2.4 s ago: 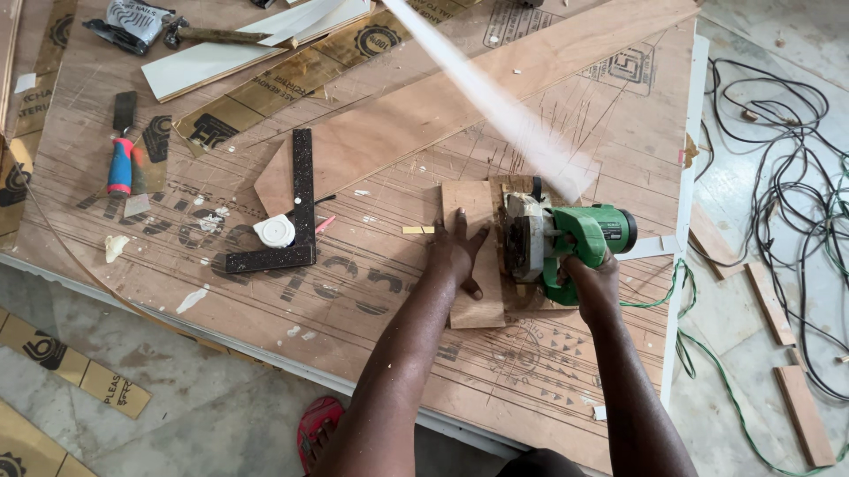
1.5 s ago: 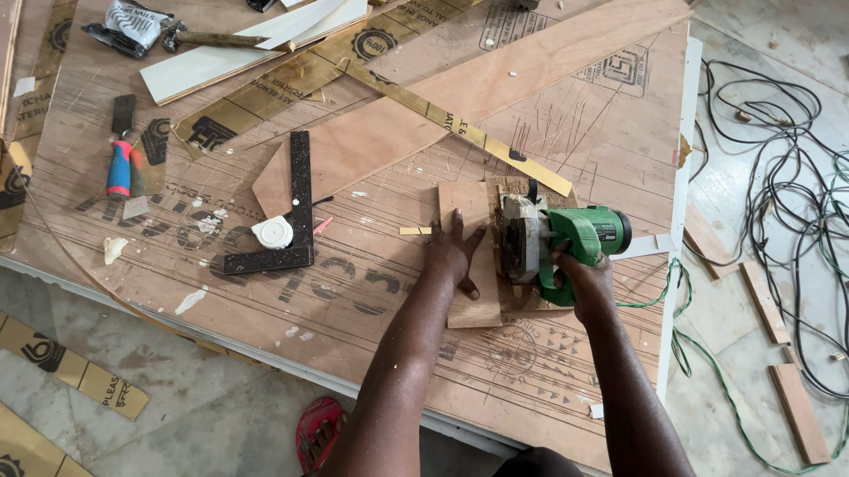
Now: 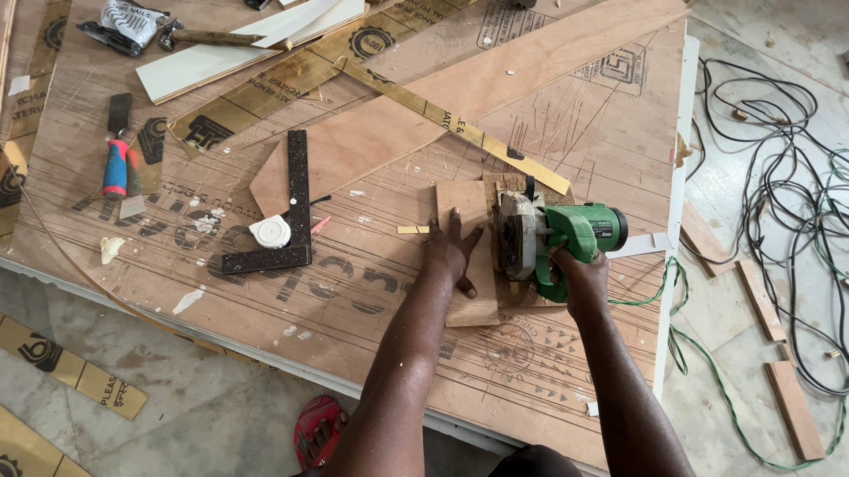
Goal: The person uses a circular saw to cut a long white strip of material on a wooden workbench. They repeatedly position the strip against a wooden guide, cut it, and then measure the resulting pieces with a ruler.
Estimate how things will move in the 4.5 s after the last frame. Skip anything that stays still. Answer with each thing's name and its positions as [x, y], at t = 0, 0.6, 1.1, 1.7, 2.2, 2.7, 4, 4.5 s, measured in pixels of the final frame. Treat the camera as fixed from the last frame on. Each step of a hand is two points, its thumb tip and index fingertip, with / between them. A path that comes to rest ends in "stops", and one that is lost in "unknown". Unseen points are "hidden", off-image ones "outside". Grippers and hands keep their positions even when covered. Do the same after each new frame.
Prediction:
green circular saw: [553, 238] [553, 236] [551, 235] [551, 233] [551, 231] [560, 225] [649, 342] [644, 343]
short plywood guide board: [467, 253] [468, 253] [467, 253] [467, 254] [467, 255] [470, 258] [387, 252] [387, 252]
short narrow gold and white strip: [414, 229] [414, 229] [414, 229] [414, 229] [414, 229] [414, 229] [434, 239] [377, 229]
left hand: [471, 300]/[480, 225] [472, 300]/[480, 224] [471, 302]/[480, 225] [471, 302]/[481, 226] [472, 303]/[481, 224] [472, 302]/[472, 223] [417, 240]/[412, 226] [362, 230]/[361, 226]
right hand: [553, 251]/[558, 249] [554, 248]/[556, 246] [551, 247]/[555, 245] [552, 244]/[555, 242] [552, 242]/[555, 239] [567, 224]/[573, 216] [653, 398]/[643, 386] [489, 372]/[498, 366]

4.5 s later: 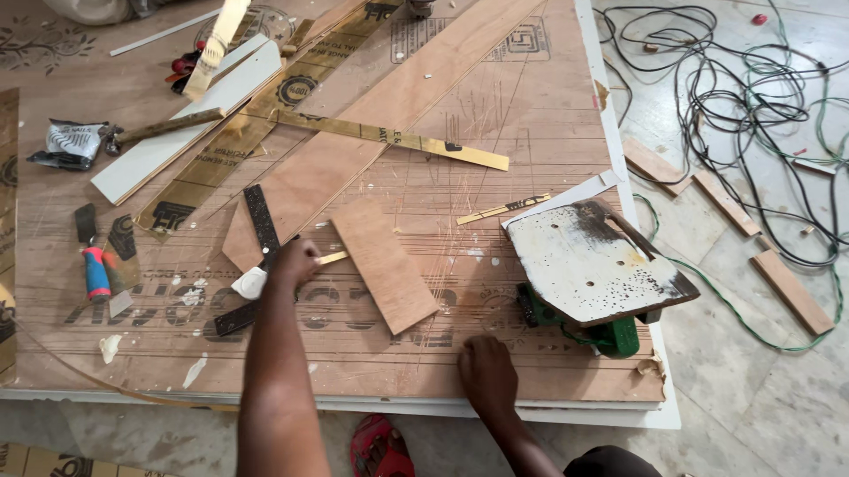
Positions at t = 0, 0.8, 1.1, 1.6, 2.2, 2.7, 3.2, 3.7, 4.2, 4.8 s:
long white strip with gold backing: [391, 136] [391, 136] [391, 136] [391, 136] [385, 144] [400, 149] [256, 112] [285, 147] [310, 151] [318, 155]
short narrow gold and white strip: [330, 257] [292, 274] stops
short narrow gold and white strip: [503, 209] [506, 204] [502, 206] [493, 206] [523, 91] stops
left hand: [319, 263]/[318, 260] [473, 223]/[467, 215] [469, 227]/[462, 217] [469, 219]/[468, 212] [439, 155]/[446, 136] [442, 158]/[441, 145] [280, 123]/[268, 92] [228, 166]/[215, 125] [252, 171]/[246, 126] [271, 173]/[264, 130]
right hand: [464, 350]/[472, 342] [449, 341]/[456, 320] [449, 343]/[457, 321] [446, 343]/[457, 321] [443, 353]/[454, 332] [448, 350]/[459, 325] [449, 357]/[460, 333] stops

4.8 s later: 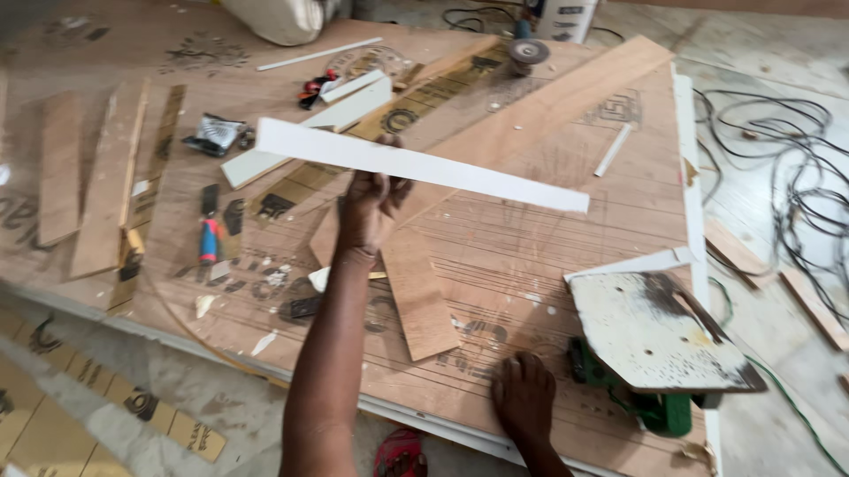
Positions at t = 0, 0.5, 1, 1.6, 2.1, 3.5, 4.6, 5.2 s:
short plywood guide board: [419, 293] [419, 293] [419, 293] [419, 293] [419, 293] [468, 342] [500, 262] [486, 264]
long white strip with gold backing: [422, 167] [392, 193] [392, 196] [383, 191] [402, 209] [479, 220] [402, 240] [398, 241]
left hand: [385, 174]/[386, 140] [359, 200]/[354, 175] [356, 202]/[351, 180] [344, 196]/[342, 177] [362, 204]/[362, 195] [325, 235]/[313, 219] [434, 258]/[435, 224] [500, 283]/[488, 234]
right hand: [497, 381]/[510, 361] [492, 374]/[506, 356] [493, 374]/[507, 355] [490, 372]/[505, 353] [486, 366]/[502, 346] [496, 411]/[492, 380] [482, 315]/[513, 286] [475, 320]/[508, 287]

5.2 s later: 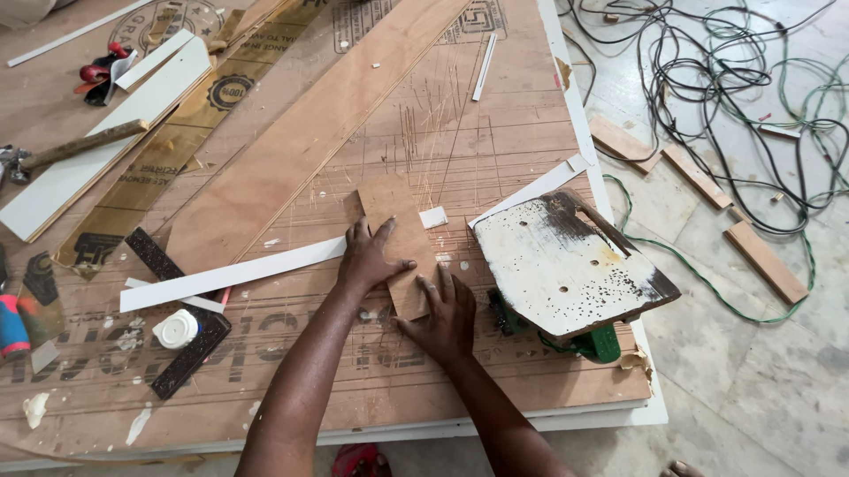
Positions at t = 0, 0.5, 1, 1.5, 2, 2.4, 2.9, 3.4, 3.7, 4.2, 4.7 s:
green circular saw: [570, 272] [570, 272] [570, 272] [570, 272] [570, 272] [570, 272] [570, 272] [570, 272] [560, 276] [553, 262] [519, 223]
left hand: [417, 269]/[390, 217] [414, 274]/[392, 213] [414, 281]/[410, 211] [415, 282]/[408, 211] [414, 283]/[408, 212] stops
right hand: [398, 323]/[423, 276] [397, 323]/[424, 275] [399, 321]/[434, 268] [398, 319]/[433, 267] [398, 319]/[432, 266] [400, 319]/[431, 266] [399, 320]/[430, 268] [619, 355]/[595, 362] [595, 331]/[579, 320] [618, 311]/[609, 296] [558, 223]/[563, 206]

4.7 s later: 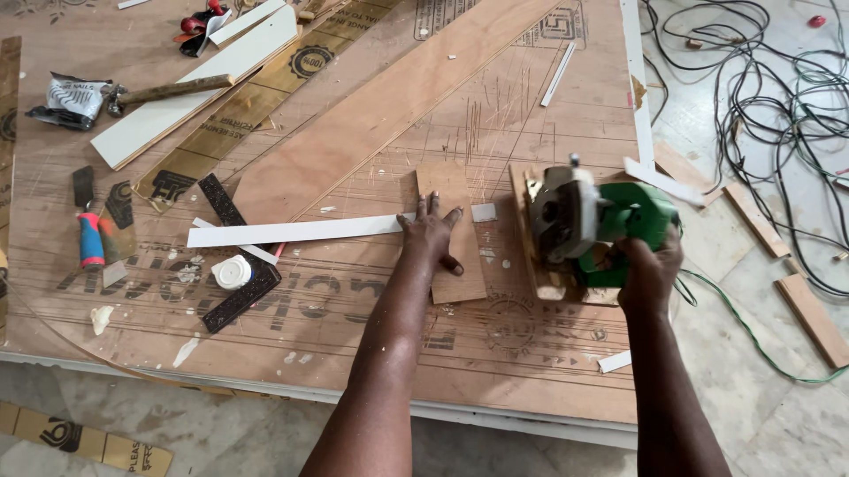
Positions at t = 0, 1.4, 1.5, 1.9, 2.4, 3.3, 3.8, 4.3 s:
green circular saw: [590, 229] [536, 235] [536, 234] [534, 225] stops
left hand: [459, 277]/[459, 205] [457, 278]/[455, 207] [457, 278]/[455, 206] [457, 278]/[458, 207] [456, 278]/[457, 206] [452, 277]/[458, 206] [472, 242]/[431, 188] [450, 277]/[456, 207]
right hand: [626, 236]/[633, 221] [540, 250]/[541, 243] [539, 249]/[541, 241] [537, 238]/[539, 231] [536, 234]/[538, 227] [528, 238]/[533, 229] [531, 240]/[535, 234] [528, 245]/[532, 238]

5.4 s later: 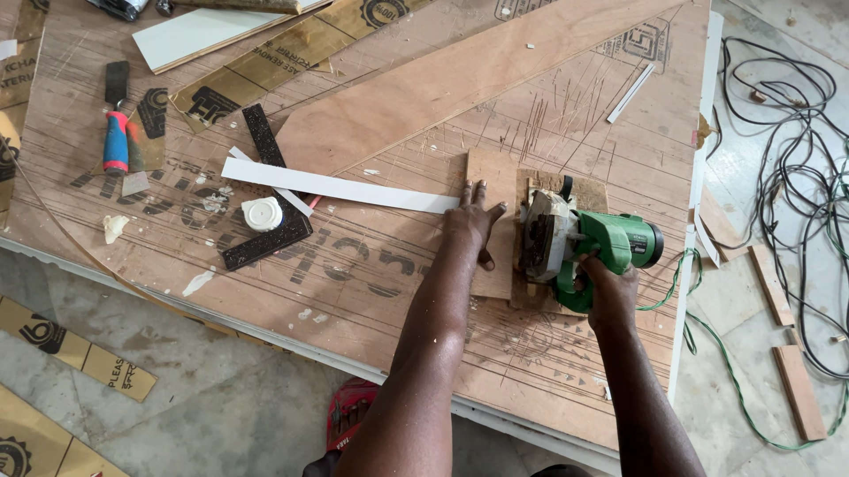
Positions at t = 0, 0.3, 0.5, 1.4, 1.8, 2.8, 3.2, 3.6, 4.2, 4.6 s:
green circular saw: [585, 241] [584, 241] [584, 240] [584, 237] [585, 235] [585, 230] [585, 228] stops
right hand: [585, 257]/[588, 251] [586, 256]/[589, 251] [586, 255]/[590, 251] [586, 252]/[590, 248] [586, 249]/[590, 243] [584, 242]/[588, 237] [585, 240]/[588, 234] stops

